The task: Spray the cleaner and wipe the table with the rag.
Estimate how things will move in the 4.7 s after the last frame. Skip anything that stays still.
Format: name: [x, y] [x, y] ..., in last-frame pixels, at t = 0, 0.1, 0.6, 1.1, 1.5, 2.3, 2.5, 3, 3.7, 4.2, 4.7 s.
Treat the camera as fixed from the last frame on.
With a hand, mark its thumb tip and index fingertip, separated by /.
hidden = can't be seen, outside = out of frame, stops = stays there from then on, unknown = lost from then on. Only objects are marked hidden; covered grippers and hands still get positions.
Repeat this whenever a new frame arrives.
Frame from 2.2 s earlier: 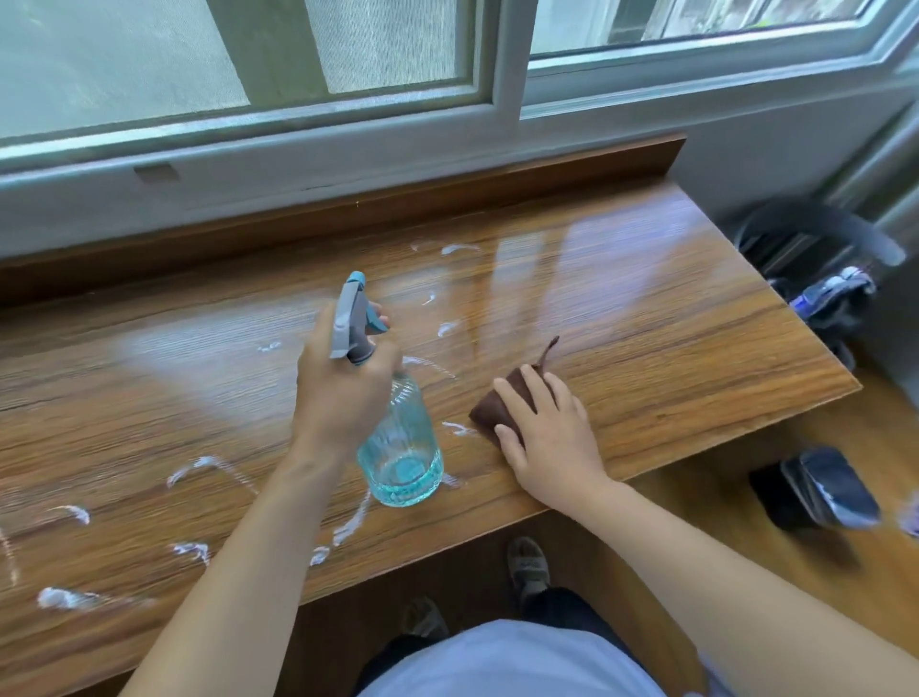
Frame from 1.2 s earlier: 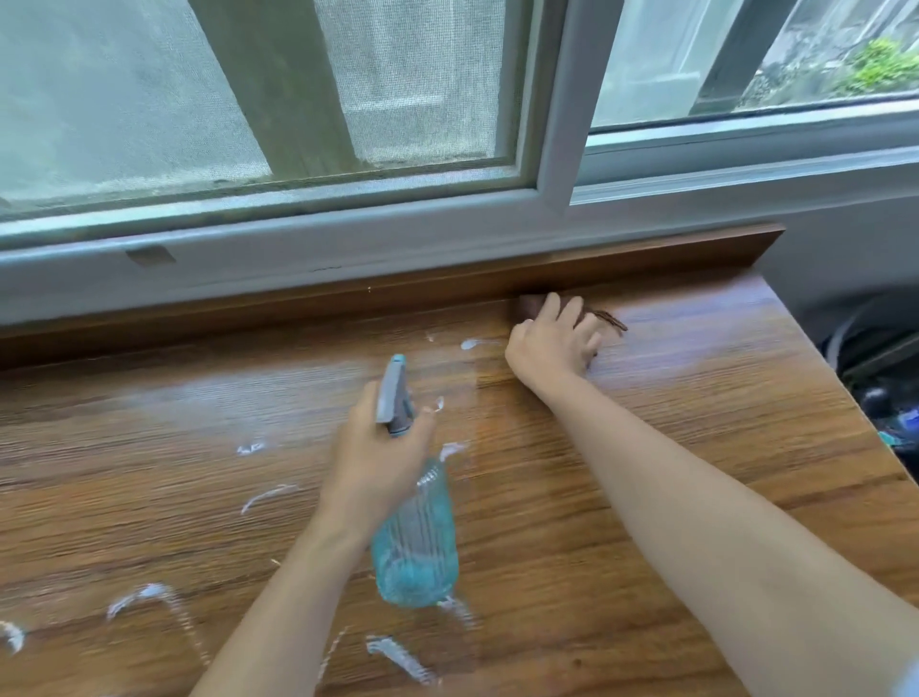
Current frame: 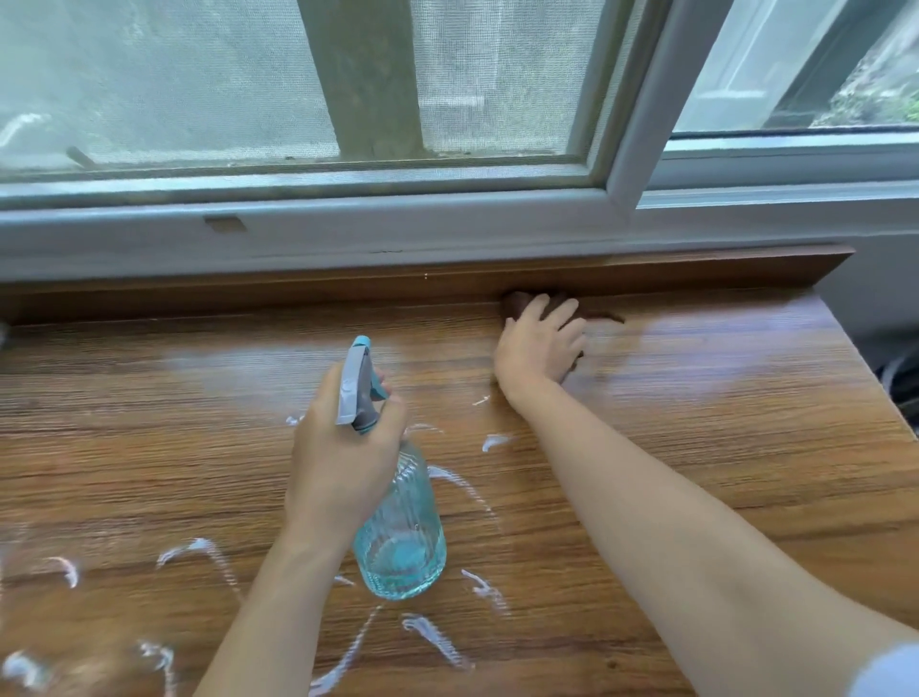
clear turquoise spray bottle: [392, 489] [398, 488] [395, 545] [435, 634] [386, 559] [342, 551] [335, 544] [338, 565] [332, 609] [310, 611] [297, 633]
dark brown rag: [537, 316] [481, 324] [511, 350] [580, 382] [526, 390] [500, 394] [500, 355] [487, 451] [484, 593] [477, 373] [490, 458]
left hand: [392, 399]/[389, 393] [397, 399]/[391, 390] [425, 442]/[418, 438] [474, 522]/[454, 529] [401, 466]/[397, 454] [343, 460]/[340, 439] [338, 453]/[333, 435] [347, 469]/[343, 450] [348, 504]/[344, 483] [323, 499]/[320, 482] [315, 516]/[313, 499]
right hand: [513, 322]/[546, 303] [457, 342]/[485, 309] [502, 364]/[510, 327] [571, 390]/[588, 358] [514, 406]/[531, 365] [496, 410]/[504, 372] [489, 368]/[495, 330] [485, 477]/[482, 424] [484, 642]/[470, 571] [464, 388]/[473, 356] [484, 466]/[495, 423]

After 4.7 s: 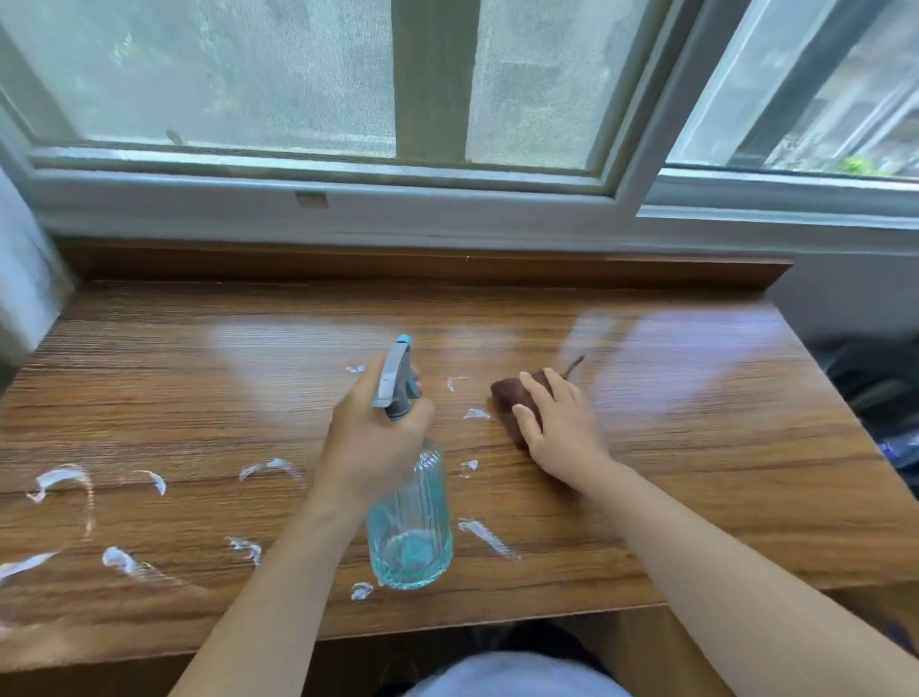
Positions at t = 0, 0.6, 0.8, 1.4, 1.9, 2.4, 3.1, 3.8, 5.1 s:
clear turquoise spray bottle: [409, 486] [423, 620] [443, 673] outside [465, 665] [357, 449] [353, 439] [354, 439] [355, 426]
dark brown rag: [524, 401] [559, 479] [558, 438] [559, 438] [559, 439] [512, 541] [484, 449] [474, 412] [480, 313]
left hand: [421, 402]/[423, 385] [460, 518]/[466, 506] [474, 574]/[475, 561] [526, 641]/[522, 633] [463, 545]/[462, 538] [373, 389]/[366, 365] [366, 391]/[359, 359] stops
right hand: [522, 404]/[527, 375] [550, 485]/[564, 449] [551, 439]/[560, 410] [551, 440]/[558, 414] [552, 442]/[558, 414] [505, 563]/[517, 525] [469, 474]/[476, 441] [460, 432]/[461, 396] [465, 313]/[490, 299]

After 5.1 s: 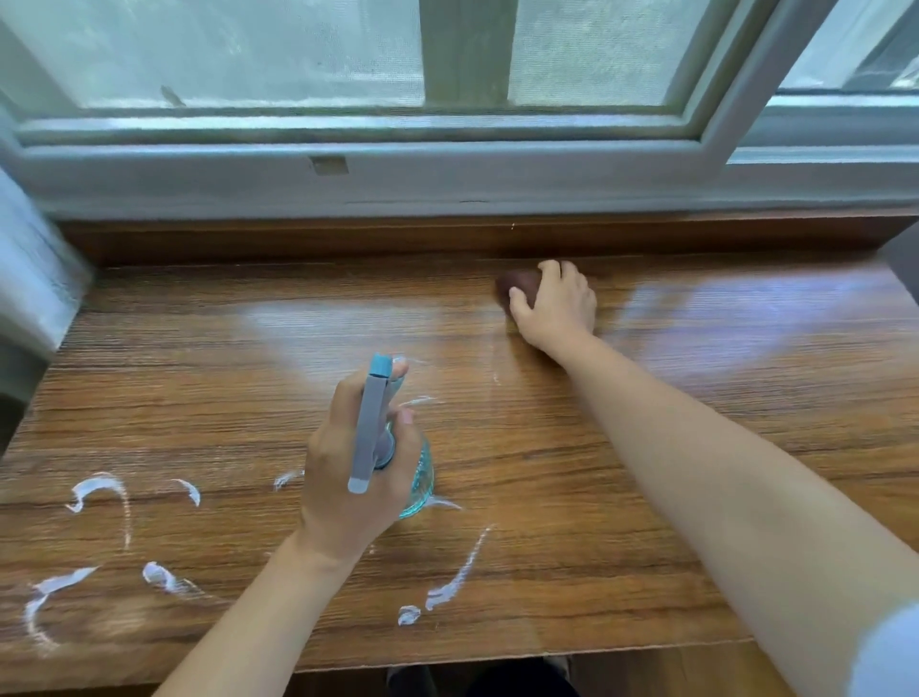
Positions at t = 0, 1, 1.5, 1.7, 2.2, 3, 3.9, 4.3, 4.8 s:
clear turquoise spray bottle: [395, 453] [392, 447] [393, 444] [393, 445] [395, 454] [349, 609] outside [254, 586] [260, 465]
dark brown rag: [528, 290] [479, 369] [501, 277] [489, 382] [512, 317] [550, 483] [556, 490] [433, 589] [438, 547]
left hand: [408, 412]/[401, 367] [404, 410]/[395, 378] [405, 412]/[393, 378] [404, 411]/[393, 377] [405, 410]/[396, 375] [402, 507]/[406, 486] outside/[423, 695] [263, 513]/[247, 476] [269, 409]/[260, 364]
right hand: [512, 292]/[540, 274] [475, 385]/[487, 348] [486, 285]/[508, 272] [486, 397]/[495, 357] [498, 318]/[516, 306] [542, 495]/[561, 448] [557, 493]/[567, 454] [425, 610]/[444, 543] [426, 565]/[453, 512]

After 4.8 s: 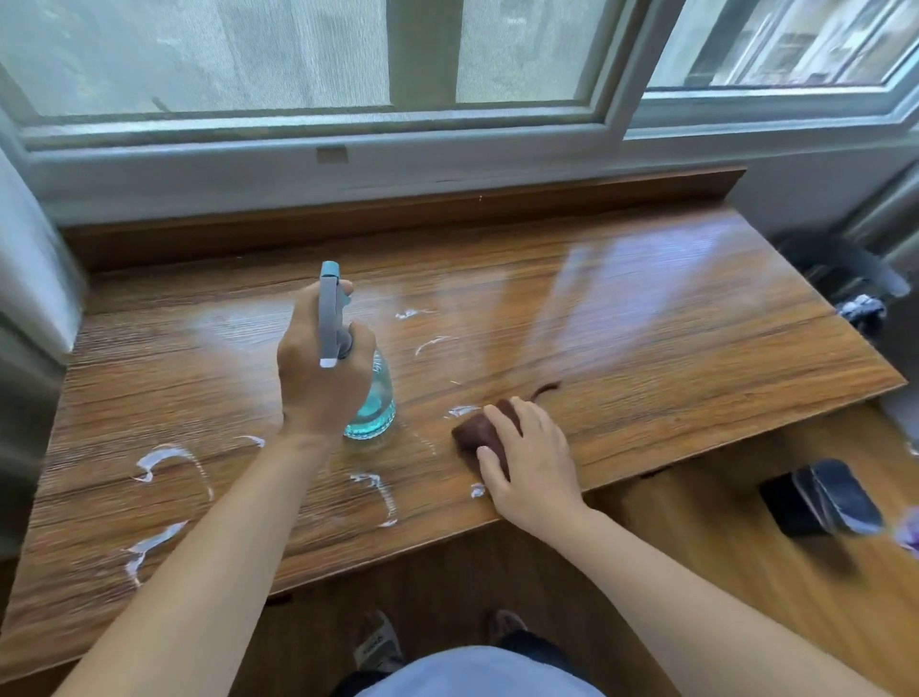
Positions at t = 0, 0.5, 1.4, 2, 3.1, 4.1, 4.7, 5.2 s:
clear turquoise spray bottle: [356, 371] [368, 379] [375, 378] [372, 381] stops
dark brown rag: [488, 434] [510, 362] [493, 422] [474, 451] [449, 399] [438, 382] [445, 404] [450, 397]
left hand: [358, 324]/[347, 288] [375, 338]/[364, 304] [375, 333]/[371, 303] [366, 335]/[368, 305] [368, 340]/[358, 310] stops
right hand: [484, 446]/[492, 409] [499, 368]/[516, 343] [489, 439]/[495, 399] [474, 471]/[475, 424] [452, 417]/[447, 378] [438, 398]/[438, 359] [446, 421]/[438, 377] [444, 411]/[446, 378]

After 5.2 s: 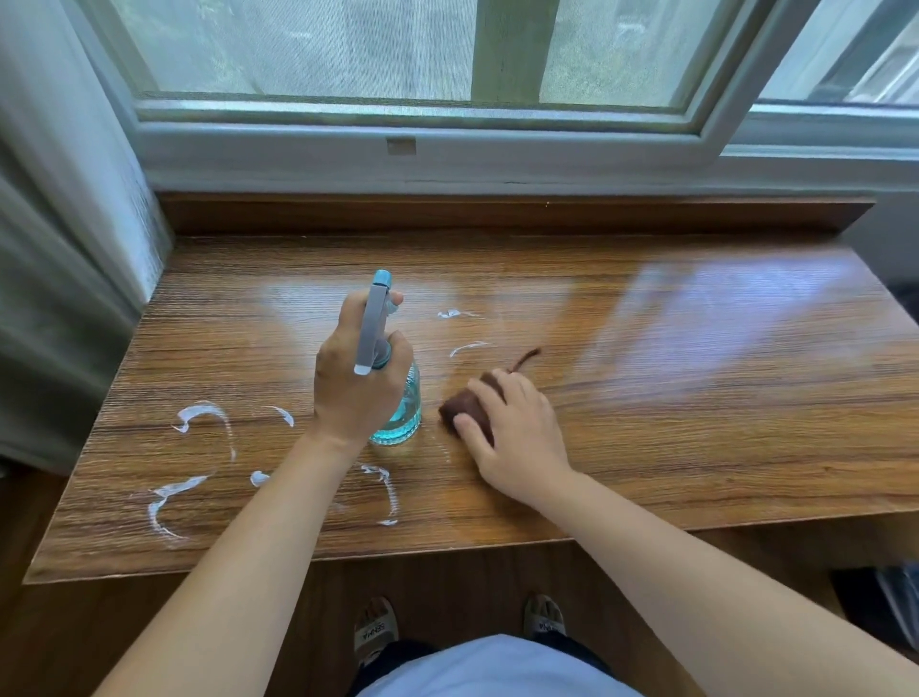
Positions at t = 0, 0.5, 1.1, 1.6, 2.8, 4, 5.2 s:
clear turquoise spray bottle: [388, 374] [390, 372] [433, 479] [442, 441] [345, 295] stops
dark brown rag: [475, 407] [511, 364] [541, 362] [546, 372] [464, 317] [460, 325] [446, 263]
left hand: [396, 332]/[390, 298] [393, 329]/[390, 296] [454, 407]/[445, 406] [457, 371]/[446, 370] [347, 260]/[334, 229] stops
right hand: [465, 419]/[475, 385] [500, 373]/[515, 347] [533, 371]/[549, 347] [538, 383]/[558, 356] [460, 329]/[463, 302] [454, 334]/[460, 308] [436, 270]/[448, 253]

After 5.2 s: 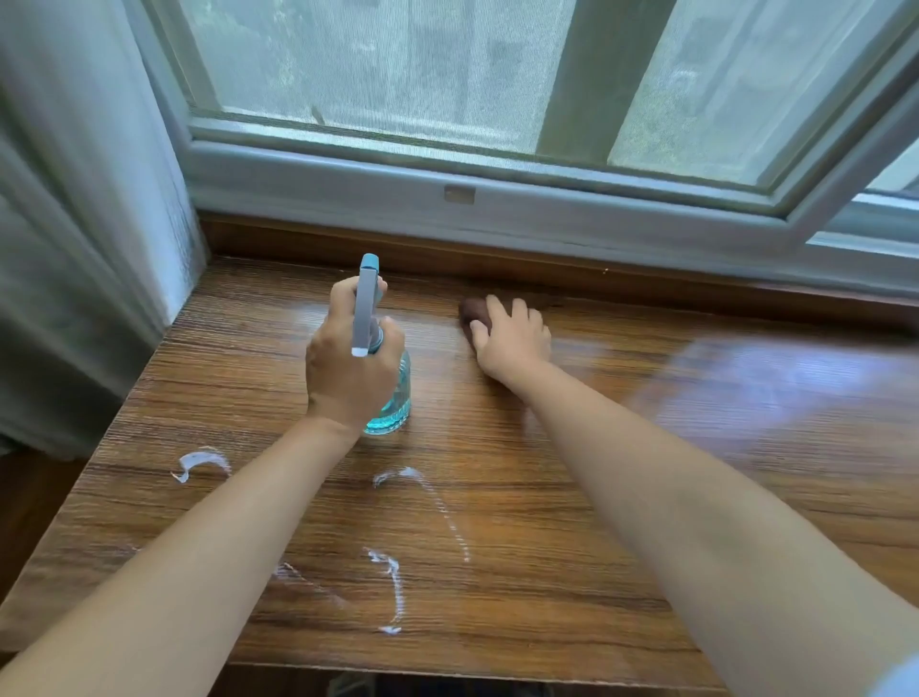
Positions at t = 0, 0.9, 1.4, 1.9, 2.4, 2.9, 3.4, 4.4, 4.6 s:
clear turquoise spray bottle: [379, 359] [383, 355] [382, 357] [381, 355] [376, 358] [312, 592] outside [263, 409] [298, 353]
dark brown rag: [488, 319] [500, 300] [479, 442] [468, 294] [511, 494] [527, 463] [531, 458] [432, 552] [476, 413]
left hand: [385, 321]/[373, 285] [385, 319]/[375, 288] [385, 321]/[375, 286] [386, 322]/[377, 287] [387, 319]/[377, 283] [374, 499]/[378, 478] outside [273, 360]/[269, 322] [307, 312]/[309, 281]
right hand: [476, 326]/[491, 307] [489, 310]/[509, 289] [480, 468]/[484, 424] [451, 305]/[469, 292] [505, 519]/[514, 469] [520, 472]/[536, 430] [522, 469]/[538, 429] [418, 572]/[445, 511] [460, 423]/[487, 391]

